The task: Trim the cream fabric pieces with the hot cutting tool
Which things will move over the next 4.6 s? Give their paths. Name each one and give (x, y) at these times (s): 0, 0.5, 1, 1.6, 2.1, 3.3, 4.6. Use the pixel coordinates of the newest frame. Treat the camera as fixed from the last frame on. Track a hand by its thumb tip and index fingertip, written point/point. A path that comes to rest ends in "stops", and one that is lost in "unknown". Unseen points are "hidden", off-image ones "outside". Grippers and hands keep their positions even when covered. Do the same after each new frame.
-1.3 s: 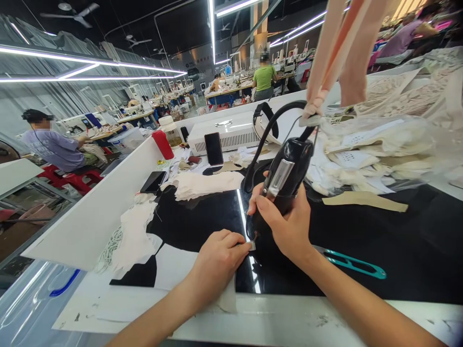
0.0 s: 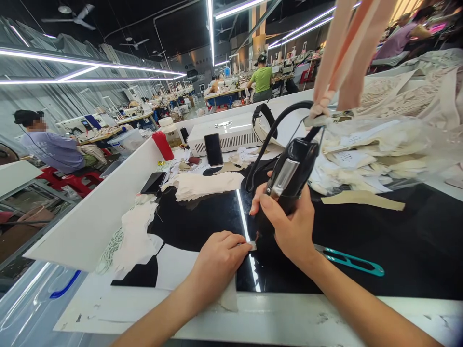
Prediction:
black hot cutting tool: (288, 179) (288, 187) (293, 189) (300, 184) (277, 183) (289, 187) (300, 193)
cream fabric piece: (185, 268) (184, 269) (185, 265) (198, 265) stops
left hand: (247, 247)/(252, 249) (243, 250)/(248, 253) (232, 257)/(242, 258) (235, 255)/(244, 259) (240, 254)/(247, 260) (235, 258)/(246, 260) (220, 266)/(237, 267)
right hand: (255, 192)/(269, 191) (253, 198)/(270, 195) (259, 202)/(275, 192) (263, 198)/(280, 182) (245, 196)/(263, 180) (256, 200)/(271, 184) (260, 209)/(278, 192)

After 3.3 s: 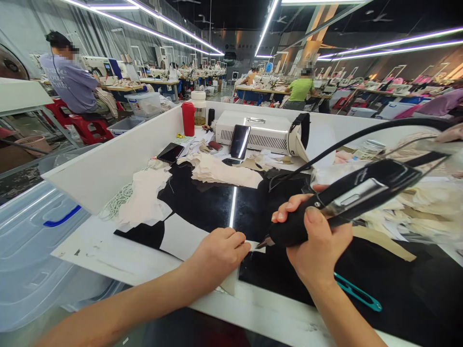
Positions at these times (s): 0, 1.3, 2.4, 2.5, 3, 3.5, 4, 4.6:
black hot cutting tool: (346, 200) (355, 211) (358, 230) (357, 231) (351, 210) (316, 204) (306, 199) (301, 194)
cream fabric piece: (195, 241) (197, 239) (205, 238) (205, 238) (204, 242) stops
left hand: (234, 247)/(244, 252) (219, 249)/(235, 255) (243, 267)/(234, 262) (248, 279)/(241, 257) (254, 299)/(245, 254) (256, 298)/(247, 255) stops
right hand: (302, 202)/(315, 192) (302, 212)/(320, 201) (299, 227)/(319, 224) (293, 227)/(320, 225) (301, 209)/(310, 206) (275, 203)/(290, 202) (268, 199)/(282, 201) (263, 197)/(276, 197)

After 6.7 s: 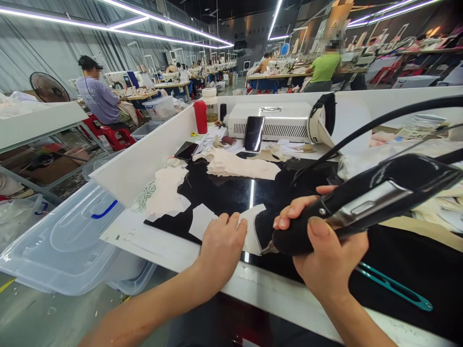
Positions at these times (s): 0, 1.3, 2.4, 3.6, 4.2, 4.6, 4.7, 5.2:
black hot cutting tool: (362, 204) (354, 209) (334, 199) (357, 200) stops
cream fabric piece: (229, 224) (228, 225) (231, 225) (243, 241) (242, 250) (240, 253) stops
left hand: (238, 227)/(242, 227) (258, 255)/(258, 254) (254, 262)/(261, 254) (258, 259)/(261, 259) (252, 258)/(257, 253) (251, 255)/(257, 253) (249, 255)/(256, 252) (246, 255)/(254, 251)
right hand: (305, 212)/(319, 195) (308, 214)/(321, 195) (300, 197)/(320, 183) (303, 207)/(320, 192) (301, 210)/(312, 196) (298, 209)/(306, 208) (298, 210)/(307, 207) (296, 208)/(312, 201)

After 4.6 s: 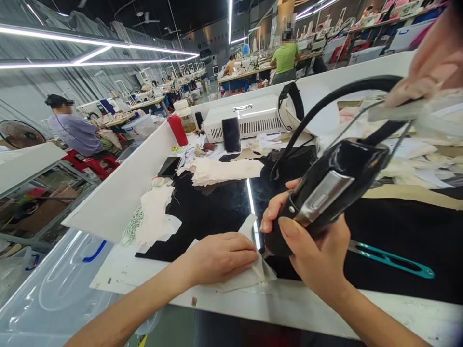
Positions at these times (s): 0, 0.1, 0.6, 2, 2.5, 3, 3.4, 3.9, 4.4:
black hot cutting tool: (326, 195) (327, 194) (328, 194) (318, 182) (309, 179) (308, 182) (302, 185) (298, 189) (296, 190)
cream fabric piece: (242, 265) (243, 265) (243, 269) (246, 263) (250, 259) (245, 268) (241, 267) stops
left hand: (254, 264)/(259, 260) (251, 265)/(258, 259) (249, 266)/(256, 258) (249, 270)/(258, 259) (260, 278)/(262, 260) (246, 248)/(255, 247) (237, 244)/(249, 246) (234, 254)/(242, 253) (236, 265)/(245, 254)
right hand: (277, 214)/(287, 208) (276, 215)/(288, 207) (274, 213)/(291, 200) (268, 197)/(285, 182) (263, 197)/(282, 180) (262, 201)/(279, 181) (261, 204)/(275, 190) (254, 202)/(271, 189) (253, 206)/(269, 194)

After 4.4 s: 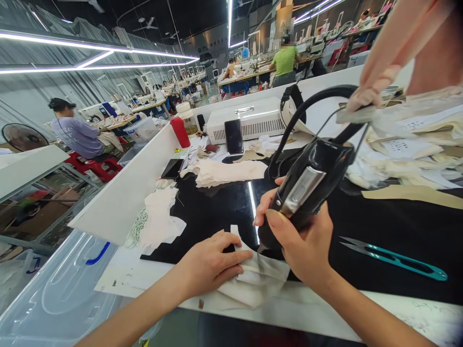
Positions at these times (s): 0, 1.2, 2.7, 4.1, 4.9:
black hot cutting tool: (305, 191) (299, 176) (314, 159) (342, 157) (342, 157)
cream fabric piece: (247, 272) (250, 271) (248, 272) (244, 276) (264, 294)
teal thread snips: (391, 258) (391, 258) (391, 258) hidden (325, 270)
left hand: (242, 268)/(250, 256) (246, 271)/(254, 256) (243, 250)/(247, 243) (258, 252)/(255, 256) (314, 289)/(282, 273)
right hand: (262, 206)/(277, 194) (249, 193)/(264, 182) (273, 179)/(288, 170) unknown

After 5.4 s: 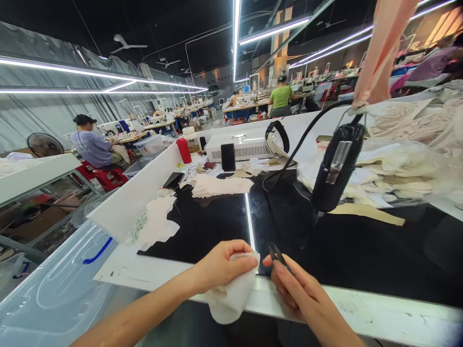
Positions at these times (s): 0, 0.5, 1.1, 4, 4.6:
cream fabric piece: (233, 289) (221, 297) (218, 300) (219, 206) (216, 186)
teal thread snips: (279, 260) (267, 278) (257, 283) hidden hidden
left hand: (266, 266)/(252, 266) (259, 287)/(258, 286) (256, 297)/(254, 296) (206, 190)/(202, 198) (204, 190)/(207, 192)
right hand: (271, 257)/(259, 269) (277, 281)/(262, 273) (263, 283)/(251, 285) (227, 202)/(233, 209) (233, 187)/(230, 190)

